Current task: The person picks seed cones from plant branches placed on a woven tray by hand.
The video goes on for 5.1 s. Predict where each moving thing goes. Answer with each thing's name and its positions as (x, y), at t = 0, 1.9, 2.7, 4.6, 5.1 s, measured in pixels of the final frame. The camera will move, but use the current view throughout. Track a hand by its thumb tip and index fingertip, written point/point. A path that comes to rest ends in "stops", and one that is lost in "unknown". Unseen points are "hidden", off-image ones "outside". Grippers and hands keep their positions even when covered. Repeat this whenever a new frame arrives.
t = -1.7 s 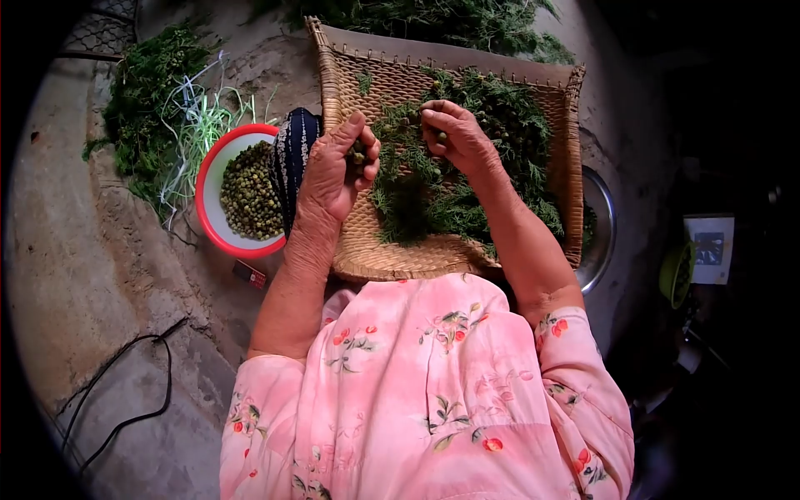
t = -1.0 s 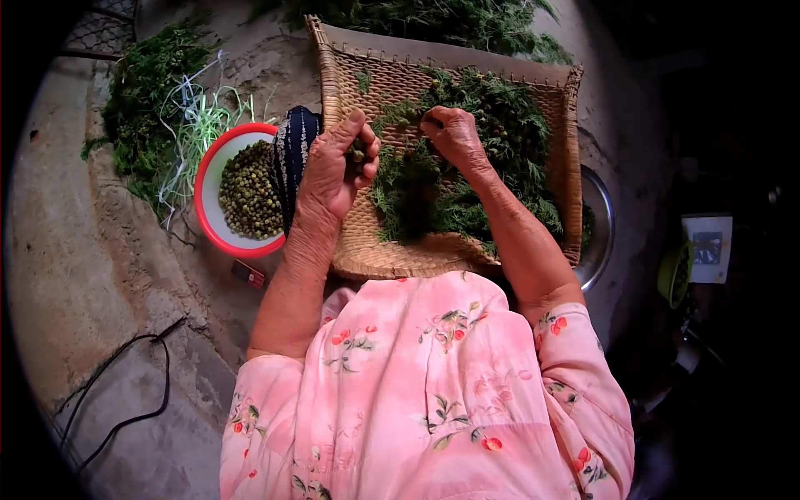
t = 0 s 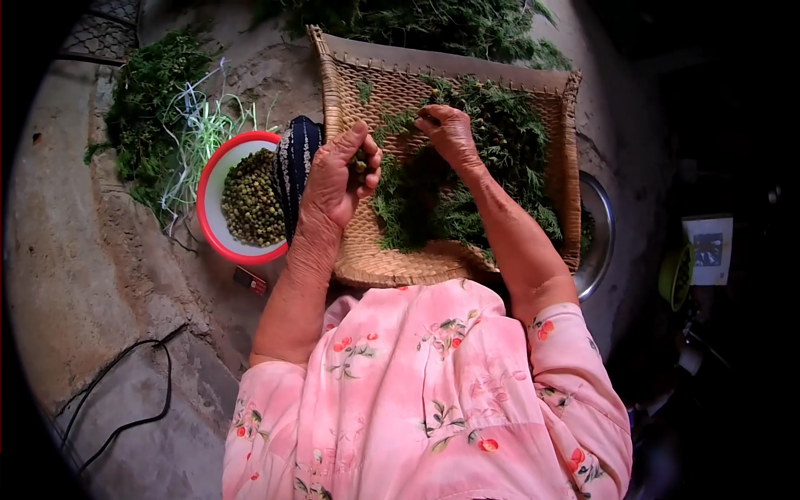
small handful of green seed cones: hidden (436, 126) (435, 123) (455, 131) (434, 142)
right hand: (419, 120)/(421, 111) (429, 105)/(424, 106) (441, 98)/(430, 103) (450, 111)/(446, 109) (423, 143)/(422, 144)

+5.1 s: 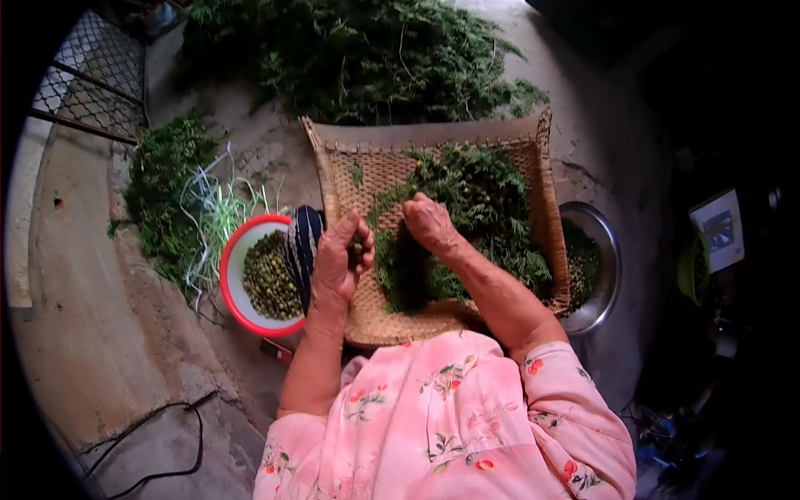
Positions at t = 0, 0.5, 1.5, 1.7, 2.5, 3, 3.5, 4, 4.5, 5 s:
handful of green seed cones: (356, 249) (365, 240) hidden hidden hidden (413, 239) (406, 243) (424, 241) (608, 249) (561, 295)
small handful of green seed cones: (417, 215) (396, 231) hidden hidden hidden hidden hidden hidden hidden hidden
left hand: (350, 212)/(359, 232) (357, 202)/(366, 222) (431, 223)/(419, 230) (435, 227)/(423, 234) (433, 228)/(419, 222) (415, 226)/(421, 215) (402, 221)/(385, 205) (376, 213)/(372, 204) (386, 217)/(381, 207) (409, 224)/(406, 214)
right hand: (412, 215)/(411, 216) (394, 220)/(381, 212) (399, 214)/(399, 230) (396, 214)/(394, 235) (410, 207)/(403, 223) (410, 203)/(401, 215) (397, 205)/(386, 216) (427, 201)/(416, 220) (626, 231)/(619, 230) (574, 287)/(568, 288)

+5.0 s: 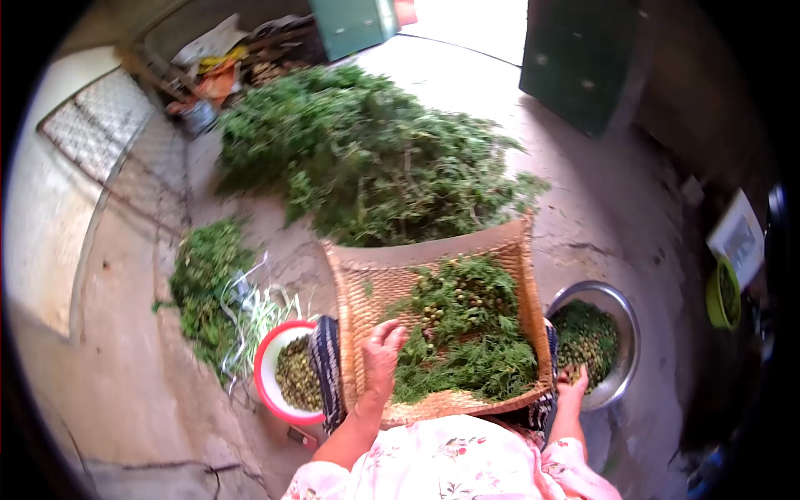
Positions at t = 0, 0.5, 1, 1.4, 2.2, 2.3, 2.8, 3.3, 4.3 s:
left hand: (401, 329)/(400, 321) (408, 332)/(409, 325) (407, 331)/(407, 324) (367, 329)/(358, 317) (366, 336)/(356, 328) (366, 337)/(356, 328) (372, 345)/(361, 327) (372, 347)/(363, 324) (373, 331)/(368, 310)
right hand: (584, 363)/(577, 366) (598, 358)/(584, 358) (574, 290)/(570, 283) (522, 311)/(529, 276) (522, 311)/(525, 276) (521, 312)/(525, 278) (522, 308)/(526, 276) (523, 307)/(529, 275) (515, 306)/(513, 277)

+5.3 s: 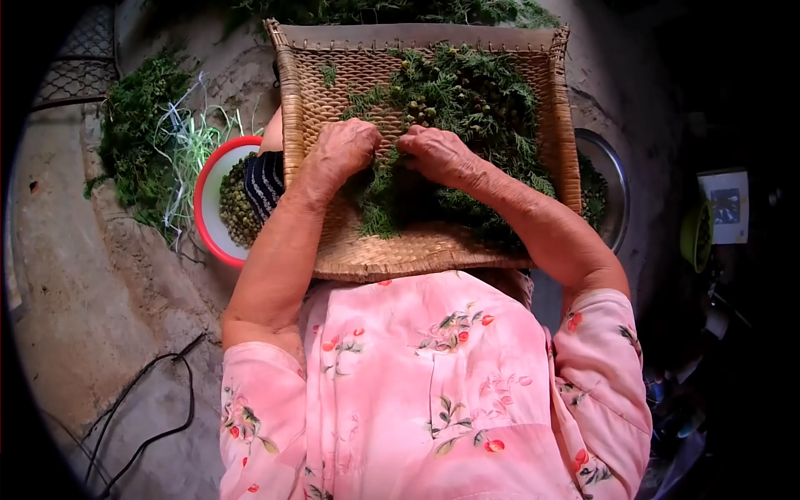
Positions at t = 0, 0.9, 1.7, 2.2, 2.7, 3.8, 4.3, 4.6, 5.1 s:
left hand: (365, 150)/(374, 145) (288, 65)/(322, 44) (296, 79)/(318, 45) (287, 75)/(314, 41) (293, 82)/(317, 45) (284, 78)/(310, 43) (288, 79)/(309, 48) (292, 82)/(308, 57) (302, 80)/(312, 65)
right hand: (412, 162)/(406, 151) (401, 166)/(398, 160) (401, 162)/(398, 159) (403, 160)/(398, 153) (400, 154)/(395, 150) (394, 170)/(398, 159) (394, 170)/(399, 160) unknown

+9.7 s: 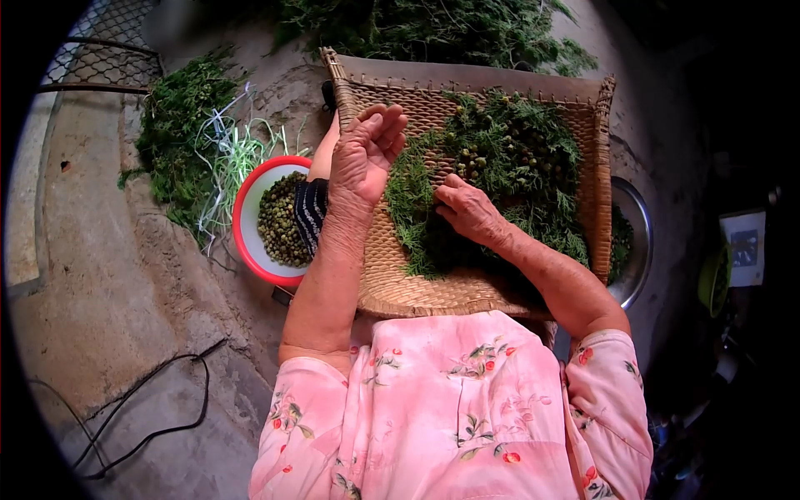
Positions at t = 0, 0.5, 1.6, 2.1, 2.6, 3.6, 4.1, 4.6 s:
left hand: (374, 118)/(378, 110) (381, 121)/(378, 109) (376, 125)/(374, 102) (368, 130)/(361, 97) (373, 136)/(360, 97) (385, 132)/(363, 101) (390, 126)/(367, 103) (389, 123)/(368, 104)

